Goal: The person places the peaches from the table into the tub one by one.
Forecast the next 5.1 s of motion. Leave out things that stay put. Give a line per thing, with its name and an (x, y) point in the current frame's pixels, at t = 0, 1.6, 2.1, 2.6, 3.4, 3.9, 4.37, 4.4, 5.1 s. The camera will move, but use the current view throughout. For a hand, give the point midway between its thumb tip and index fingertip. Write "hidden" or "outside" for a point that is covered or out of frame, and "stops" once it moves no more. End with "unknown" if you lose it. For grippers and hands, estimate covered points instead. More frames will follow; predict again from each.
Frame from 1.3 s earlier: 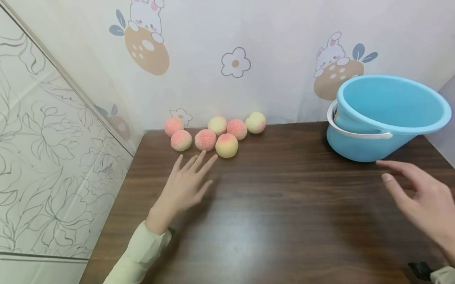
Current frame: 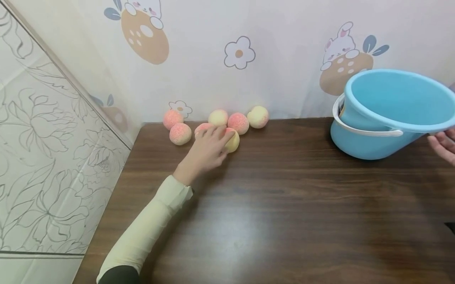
blue plastic tub with white handle: (390, 114) hidden hidden (339, 149) (332, 149) (327, 150) stops
left hand: (235, 141) (242, 141) (241, 141) (241, 140) (238, 142) (241, 143) (241, 144) (241, 144) (245, 138)

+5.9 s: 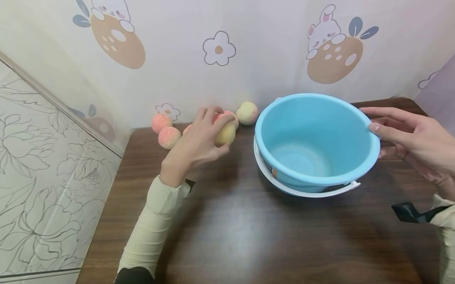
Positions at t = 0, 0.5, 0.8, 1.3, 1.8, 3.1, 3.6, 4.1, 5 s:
yellow peach with pink blush: (223, 130) (230, 126) (236, 122) (253, 114) (280, 112) (287, 149) (287, 156) (288, 163) (288, 163)
left hand: (236, 132) (246, 130) (253, 125) (273, 118) (294, 117) (297, 160) unknown

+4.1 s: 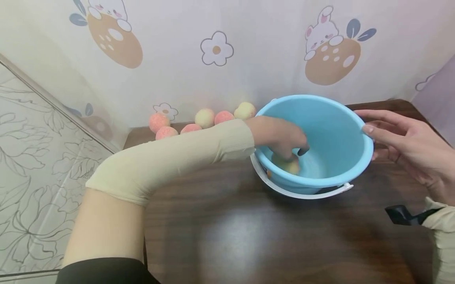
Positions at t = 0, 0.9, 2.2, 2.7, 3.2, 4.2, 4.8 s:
pink and pale green peach: (191, 130) (191, 130) (191, 130) (191, 130) (191, 130) (195, 135) (202, 132)
left hand: (305, 157) (302, 104) (231, 110) (211, 121) (211, 134) (212, 138) (216, 141)

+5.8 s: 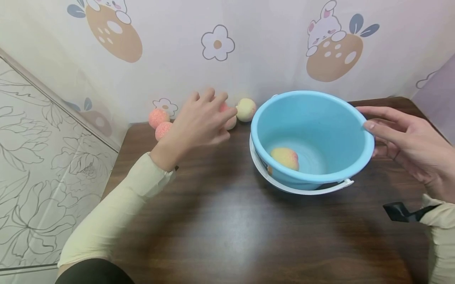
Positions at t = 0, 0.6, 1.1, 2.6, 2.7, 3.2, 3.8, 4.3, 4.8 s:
pink and pale green peach: (218, 117) (223, 112) (231, 107) (283, 114) (285, 120) (286, 131) (286, 140) stops
left hand: (229, 119) (235, 113) (242, 110) (293, 123) (296, 128) (300, 143) (294, 149) (304, 144) (302, 142)

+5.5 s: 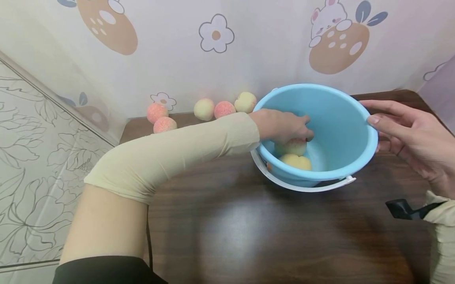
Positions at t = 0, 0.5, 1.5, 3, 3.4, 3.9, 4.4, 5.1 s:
left hand: (306, 143) (312, 139) (291, 99) (219, 102) (203, 107) (190, 113) (178, 121) (178, 127)

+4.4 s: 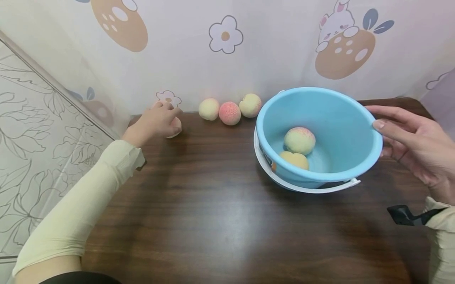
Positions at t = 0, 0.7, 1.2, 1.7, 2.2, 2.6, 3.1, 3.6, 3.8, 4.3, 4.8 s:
pink and pale green peach: (171, 127) (171, 127) (172, 128) (173, 128) (176, 126) (180, 124) (185, 122) (192, 120) (193, 119) (197, 114) (200, 114)
left hand: (184, 119) (182, 125) (183, 125) (183, 128) (190, 128) (195, 125) (197, 126) (199, 124) (200, 121) (208, 118) (211, 119)

